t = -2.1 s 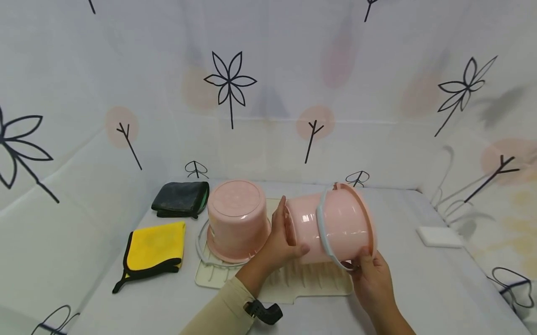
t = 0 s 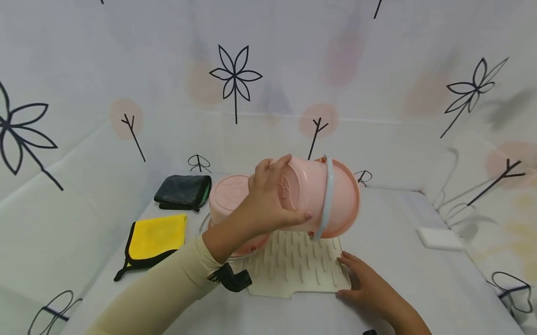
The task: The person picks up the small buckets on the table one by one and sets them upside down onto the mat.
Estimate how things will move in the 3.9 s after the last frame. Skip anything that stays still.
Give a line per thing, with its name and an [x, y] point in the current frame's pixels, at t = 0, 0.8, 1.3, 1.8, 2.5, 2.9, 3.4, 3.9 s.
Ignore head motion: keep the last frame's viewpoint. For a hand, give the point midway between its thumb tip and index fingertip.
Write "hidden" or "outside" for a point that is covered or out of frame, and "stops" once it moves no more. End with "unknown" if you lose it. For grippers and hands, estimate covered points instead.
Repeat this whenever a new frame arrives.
small pink bucket with pale blue handle: [319, 196] [310, 203] [309, 209] [310, 216] [311, 219] [312, 220] [314, 221] [317, 222]
left hand: [310, 186] [320, 180] [329, 189] [335, 195] [337, 196] [340, 196] [342, 199] [327, 199]

